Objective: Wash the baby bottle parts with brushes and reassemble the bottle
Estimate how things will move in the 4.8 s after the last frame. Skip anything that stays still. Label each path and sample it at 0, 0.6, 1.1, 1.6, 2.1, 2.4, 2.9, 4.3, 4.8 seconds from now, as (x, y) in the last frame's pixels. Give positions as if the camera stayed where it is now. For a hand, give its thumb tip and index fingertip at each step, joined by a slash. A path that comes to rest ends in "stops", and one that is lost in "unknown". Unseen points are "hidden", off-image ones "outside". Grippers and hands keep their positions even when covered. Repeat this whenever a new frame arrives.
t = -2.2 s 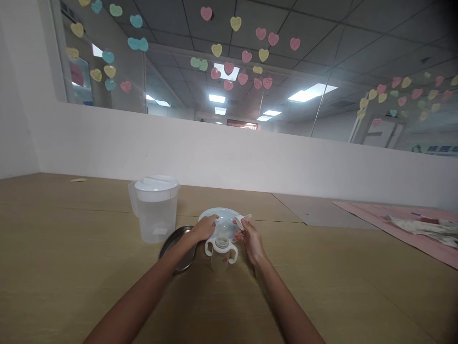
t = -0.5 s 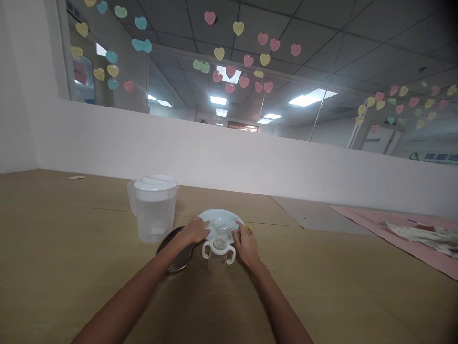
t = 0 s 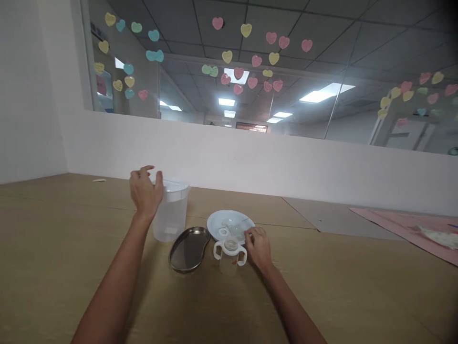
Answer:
clear plastic pitcher with white lid: (170, 211) (177, 201) (189, 188) (189, 187) (197, 195) (206, 201) (208, 193) (175, 205) (174, 206)
left hand: (161, 173)/(155, 168) (169, 180)/(158, 173) (205, 187)/(201, 169) (207, 188)/(206, 172) (196, 177)/(193, 161) (214, 189)/(218, 175) (217, 192)/(226, 181) (165, 179)/(159, 174) unknown
right hand: (246, 232)/(244, 236) (236, 242)/(237, 255) (237, 242)/(238, 255) (240, 241)/(241, 256) (240, 240)/(241, 254) (241, 241)/(241, 255) (240, 240)/(241, 254) (240, 241)/(241, 254) (251, 233)/(247, 242)

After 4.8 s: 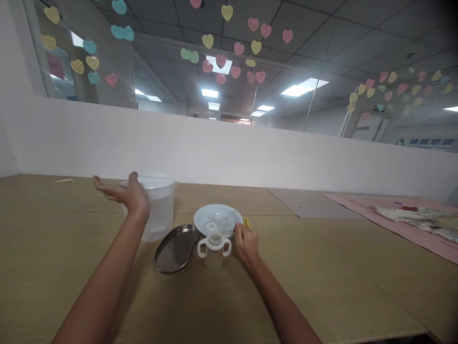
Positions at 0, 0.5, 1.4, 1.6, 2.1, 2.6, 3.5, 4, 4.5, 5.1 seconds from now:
yellow sponge brush with green handle: (248, 225) (247, 227) (255, 212) (246, 205) (237, 209) (239, 204) (230, 216) (240, 208) (240, 206) (234, 213)
weighted bottle straw with round disc: hidden hidden (218, 195) (225, 197) (225, 196) (223, 194) (200, 204) (193, 223) (184, 245) (184, 245)
clear dome bottle cap: hidden hidden hidden hidden hidden hidden hidden hidden (227, 222) (216, 201)
right hand: (238, 226)/(234, 235) (242, 230)/(243, 238) (257, 225)/(253, 218) (251, 219)/(249, 211) (246, 223)/(242, 214) (248, 223)/(241, 211) (245, 230)/(236, 221) (252, 226)/(244, 214) (253, 226)/(245, 213) (248, 228)/(239, 218)

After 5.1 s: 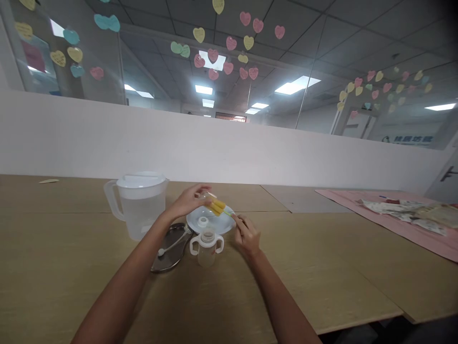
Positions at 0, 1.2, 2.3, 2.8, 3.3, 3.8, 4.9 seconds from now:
clear dome bottle cap: (208, 199) (214, 209) (175, 230) (171, 227) hidden hidden hidden
left hand: (213, 200)/(214, 189) (216, 218)/(226, 203) (184, 225)/(192, 219) (204, 227)/(208, 226) (208, 218)/(211, 214) (209, 206)/(210, 203) (209, 209)/(211, 205)
right hand: (240, 225)/(231, 215) (232, 222)/(233, 222) (240, 217)/(242, 216) (241, 217)/(242, 217) (236, 221)/(237, 221) (240, 219)/(240, 220) (241, 219)/(242, 220)

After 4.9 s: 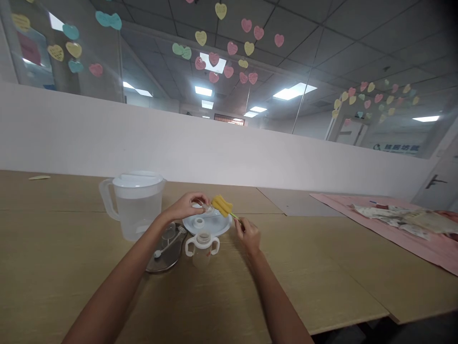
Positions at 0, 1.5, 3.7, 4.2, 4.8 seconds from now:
white bottle collar ring: (199, 223) (197, 226) hidden (171, 250) (171, 250)
left hand: (206, 210)/(208, 207) (197, 230)/(198, 229) unknown

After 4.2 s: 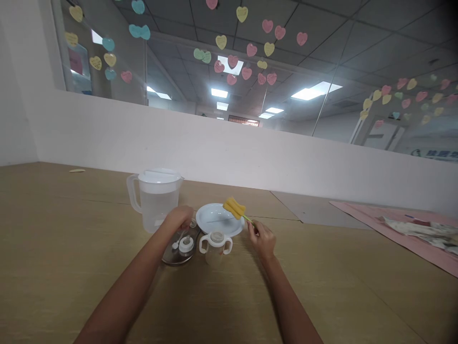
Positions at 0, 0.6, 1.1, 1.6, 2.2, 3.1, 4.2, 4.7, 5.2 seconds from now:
baby bottle with white handles: (216, 248) (215, 248) (229, 231) (230, 215) (209, 202) (216, 200) (227, 254) stops
yellow sponge brush with green handle: (242, 214) (242, 213) (258, 204) (261, 201) (237, 211) (258, 216) (251, 235) stops
weighted bottle straw with round disc: (178, 240) (178, 240) (178, 240) (178, 240) (178, 240) (178, 240) (178, 240) (178, 240) (183, 229)
thin wire straw brush: (218, 221) (218, 221) (218, 221) (218, 221) (218, 221) (218, 221) (218, 221) (214, 212) (227, 202)
left hand: (196, 225)/(193, 223) (222, 253)/(220, 239) (225, 237)/(233, 221) (229, 216)/(233, 200) (216, 205)/(223, 194) (224, 202)/(217, 180) (196, 212)/(191, 219) (190, 233)/(194, 230) (191, 217)/(193, 218)
right hand: (250, 224)/(251, 224) (256, 228)/(251, 223) (261, 223)/(257, 213) (261, 221)/(263, 211) (249, 224)/(256, 235) (265, 223)/(266, 232) (241, 213)/(244, 212) (218, 211)/(216, 212) (230, 192)/(228, 200)

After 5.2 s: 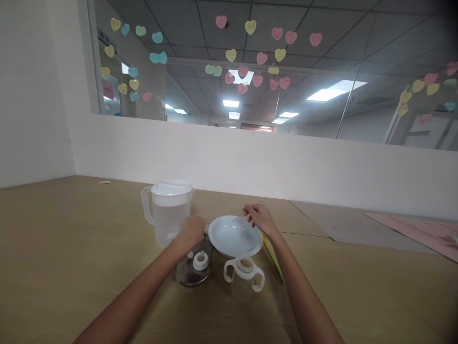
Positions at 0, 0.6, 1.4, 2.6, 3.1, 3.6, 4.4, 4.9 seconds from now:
weighted bottle straw with round disc: (195, 245) (232, 216) (235, 219) (242, 213) (247, 214) (219, 196) (235, 222) (248, 226)
thin wire straw brush: (242, 216) (262, 196) (251, 201) (256, 204) (276, 205) (305, 202) (255, 230) (235, 241)
left hand: (203, 231)/(205, 232) (230, 214)/(230, 219) (239, 218)/(241, 222) (243, 215)/(245, 218) (248, 217)/(251, 217) (223, 197)/(225, 197) (239, 218)/(236, 224) (202, 260)/(201, 256)
right hand: (245, 204)/(243, 213) (257, 194)/(250, 205) (244, 201)/(241, 209) (270, 188)/(261, 201) (318, 183)/(297, 199) (335, 187)/(320, 197) (236, 222)/(231, 217) (247, 222)/(245, 223)

